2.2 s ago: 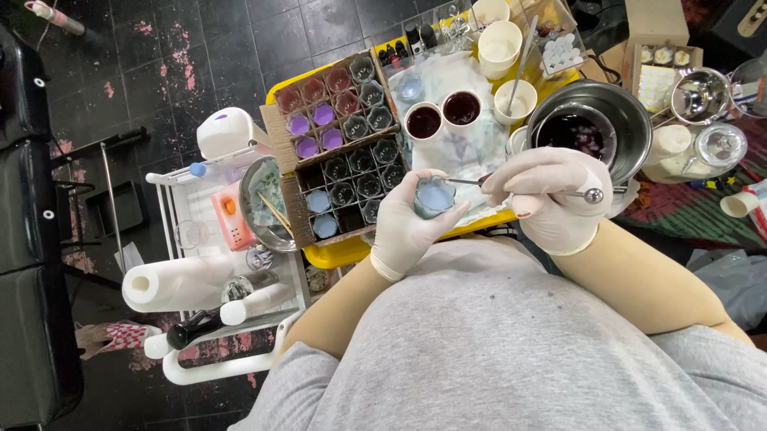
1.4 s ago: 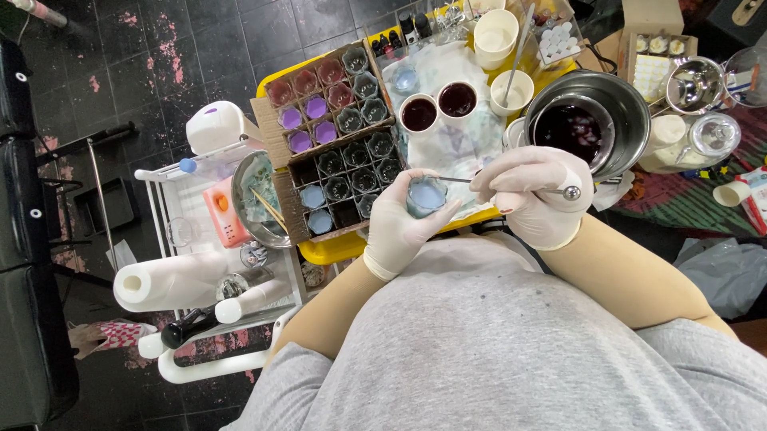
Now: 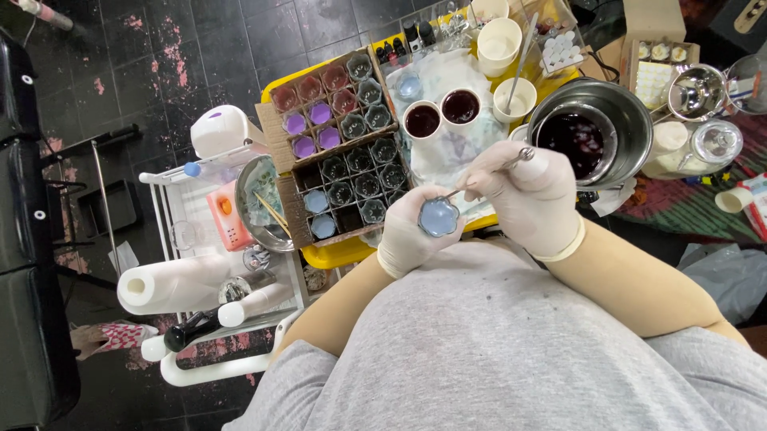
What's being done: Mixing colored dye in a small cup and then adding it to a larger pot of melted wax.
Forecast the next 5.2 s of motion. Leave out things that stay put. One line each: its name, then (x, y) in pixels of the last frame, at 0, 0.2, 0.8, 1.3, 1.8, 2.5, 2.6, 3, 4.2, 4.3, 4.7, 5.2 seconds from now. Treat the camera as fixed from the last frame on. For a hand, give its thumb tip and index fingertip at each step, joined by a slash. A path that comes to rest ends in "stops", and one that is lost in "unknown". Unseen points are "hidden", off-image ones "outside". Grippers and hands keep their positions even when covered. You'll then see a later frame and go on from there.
small glass cup of blue wax: (439, 217) (437, 210) (436, 198) (439, 198) (442, 205) (448, 202) (447, 200) (443, 197) (444, 195) (445, 194) (442, 199) (442, 203)
metal stirring rod with ball end: (482, 178) (487, 182) (497, 241) (500, 231) (479, 215) (496, 216) (496, 220) (517, 219) (481, 202) (493, 196) (525, 175) (505, 197)
left hand: (464, 222)/(447, 191) (463, 213)/(445, 188) (463, 208)/(451, 180) (468, 209)/(454, 181) (467, 217)/(456, 184) (476, 212)/(460, 181) (479, 215)/(462, 182) (465, 210)/(460, 183) (475, 206)/(459, 177) (466, 210)/(459, 180) (460, 213)/(459, 188) (459, 218)/(459, 192)
right hand: (470, 177)/(473, 182) (483, 189)/(482, 186) (478, 269)/(493, 243) (486, 266)/(495, 235) (473, 220)/(470, 216) (481, 225)/(489, 221) (477, 230)/(487, 224) (505, 229)/(514, 223) (471, 223)/(470, 217) (494, 209)/(488, 203) (559, 180)/(533, 173) (527, 203)/(510, 207)

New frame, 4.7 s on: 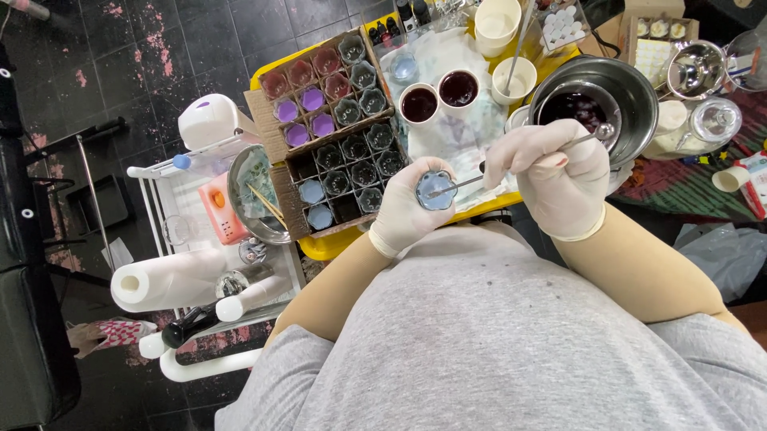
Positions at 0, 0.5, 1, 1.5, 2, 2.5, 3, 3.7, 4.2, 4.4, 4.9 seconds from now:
small glass cup of blue wax: (435, 190) (435, 195) (441, 189) (452, 179) (456, 188) (457, 189) (460, 190) (452, 181) stops
metal stirring rod with ball end: (516, 164) (497, 186) (483, 207) (513, 161) (548, 130) (529, 161) (540, 162) (509, 181) (518, 174) (520, 179) (522, 159)
left hand: (454, 205)/(452, 179) (452, 210)/(452, 183) (468, 207)/(454, 175) (471, 193)/(464, 161) (475, 200)/(470, 175) (476, 200)/(470, 174) (479, 206)/(474, 179) (480, 184)/(457, 161) (478, 188)/(461, 167) (478, 198)/(468, 171) (478, 200)/(469, 171)
right hand: (550, 168)/(524, 162) (518, 192)/(501, 196) (477, 224)/(475, 220) (523, 164)/(510, 175) (588, 119)/(557, 124) (548, 171)/(528, 170) (559, 171)/(543, 169) (516, 185)/(508, 189) (534, 182)/(516, 183) (538, 184)/(528, 188) (542, 159)/(535, 173)

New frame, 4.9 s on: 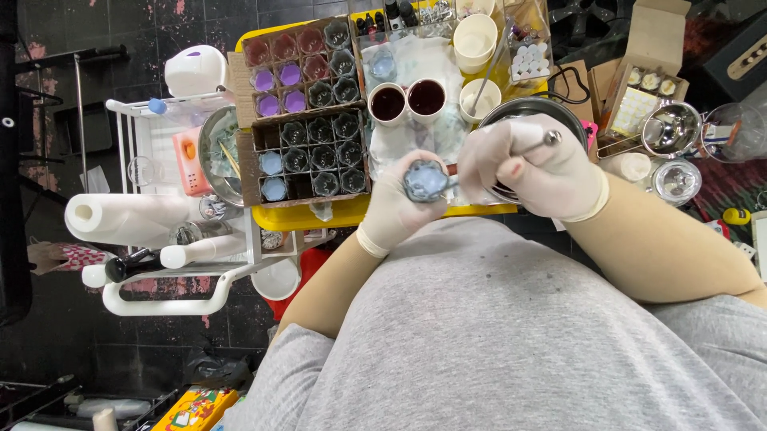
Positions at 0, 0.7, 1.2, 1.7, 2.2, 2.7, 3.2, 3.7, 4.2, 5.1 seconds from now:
small glass cup of blue wax: (424, 181) (423, 175) (425, 176) (472, 143) (500, 135) (490, 139) (475, 131) (477, 135) (475, 147) (479, 149)
metal stirring rod with ball end: (491, 165) (489, 157) (505, 160) (573, 146) (585, 152) (575, 153) (579, 152) (560, 157) (559, 156) (570, 173)
left hand: (446, 202)/(443, 171) (447, 195)/(440, 163) (446, 197)/(443, 167) (486, 172)/(468, 123) (501, 163)/(496, 117) (491, 167)/(477, 123) (470, 159)/(483, 114) (471, 166)/(491, 123) (463, 173)/(495, 134) (467, 180)/(500, 139)
right hand: (509, 168)/(501, 183) (482, 172)/(456, 176) (503, 172)/(486, 184) (589, 144)/(572, 143) (612, 145)/(596, 143) (604, 144)/(589, 143) (616, 146)/(597, 140) (558, 162)/(543, 163) (545, 155)/(528, 159) (548, 173)/(549, 176)

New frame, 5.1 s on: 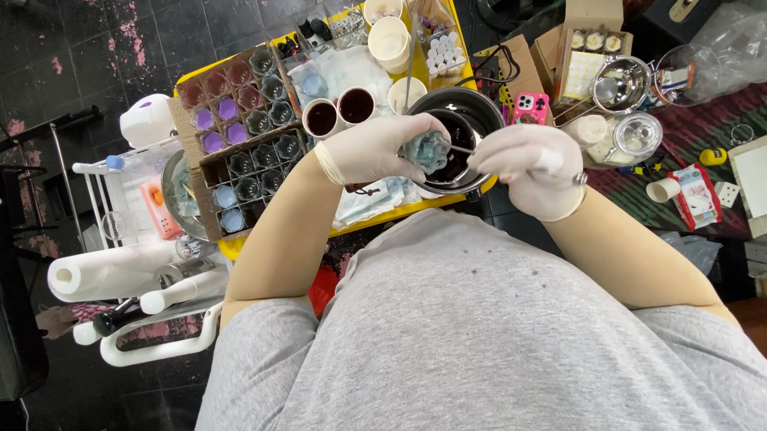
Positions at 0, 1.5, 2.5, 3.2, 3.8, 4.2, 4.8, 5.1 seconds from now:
small glass cup of blue wax: (427, 151) (426, 141) (419, 146) (420, 145) (416, 138) (414, 144) (417, 148) (416, 150)
metal stirring rod with ball end: (508, 162) (506, 157) (495, 169) (489, 168) (496, 168) (491, 190) (482, 196) (490, 196)
left hand: (421, 183)/(445, 138) (436, 172)/(439, 126) (432, 177)/(429, 129) (432, 159)/(435, 129) (430, 146)/(414, 118) (429, 149)/(413, 123) (432, 155)/(418, 129) (435, 156)/(420, 133)
right hand: (488, 165)/(490, 168) (490, 157)/(490, 160) (476, 177)/(475, 169) (469, 166)/(468, 165) (485, 168)/(477, 164) (472, 202)/(470, 190) (462, 200)/(457, 199) (470, 207)/(469, 197)

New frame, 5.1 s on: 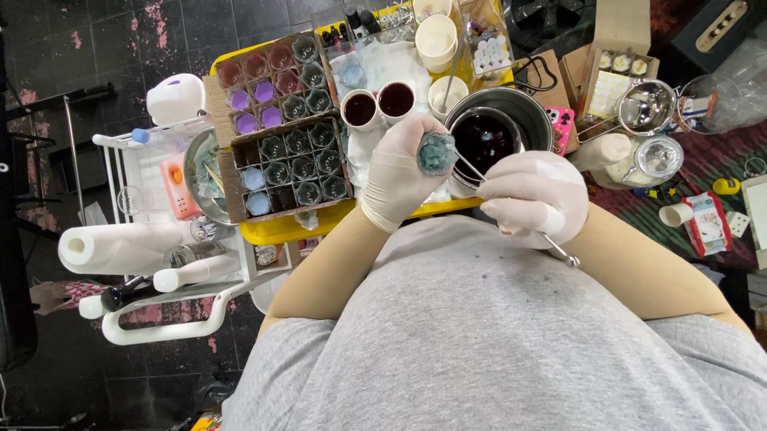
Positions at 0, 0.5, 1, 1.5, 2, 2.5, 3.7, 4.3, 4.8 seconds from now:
small glass cup of blue wax: (436, 153) (437, 152) (432, 152) (435, 143) (432, 147) (433, 145) (443, 151) stops
metal stirring rod with ball end: (509, 204) (502, 208) (510, 184) (517, 159) (521, 157) (524, 153) (508, 177) (519, 158) (525, 151)
left hand: (453, 161)/(442, 137) (456, 158)/(441, 134) (455, 152)/(432, 131) (456, 149)/(432, 125) (459, 154)/(430, 130) (461, 156)/(434, 131) (455, 175)/(433, 129) (452, 187)/(439, 132) (442, 185)/(434, 137)
right hand: (487, 214)/(489, 203) (480, 227)/(481, 211) (492, 187)/(489, 182) (508, 154)/(490, 156) (514, 165)/(492, 166) (523, 158)/(501, 154) (494, 173)/(489, 171) (515, 154)/(505, 154) (531, 142)/(520, 146)

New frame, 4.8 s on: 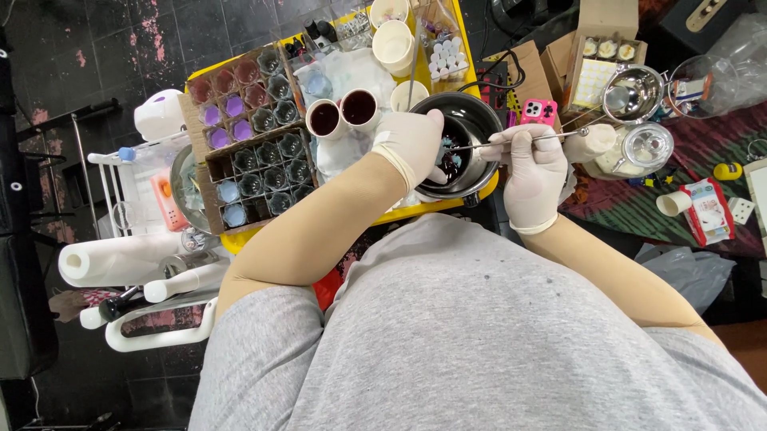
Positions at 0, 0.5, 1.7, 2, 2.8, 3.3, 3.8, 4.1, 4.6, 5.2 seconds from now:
small glass cup of blue wax: (440, 148) (435, 148) (424, 143) (423, 143) (419, 145) (417, 143) (420, 144) (420, 143) (408, 153) (414, 172)
metal stirring rod with ball end: (516, 140) (526, 137) (498, 163) (492, 158) (477, 170) (477, 159) (481, 161) (456, 192) (440, 208) (480, 111)
left hand: (437, 179)/(426, 131) (429, 171)/(429, 127) (430, 168)/(431, 133) (431, 168)/(430, 133) (440, 158)/(432, 132) (439, 152)/(430, 130) (440, 155)/(431, 129) (441, 160)/(430, 124) (418, 151)/(418, 136) (423, 197)/(427, 164)
right hand: (522, 131)/(511, 136) (544, 127)/(530, 130) (478, 160)/(482, 161) (472, 157)/(475, 156) (455, 174)/(452, 168) (453, 159)/(452, 155) (456, 167)/(459, 165) (437, 192)/(423, 181) (435, 217)/(417, 212) (460, 118)/(458, 128)

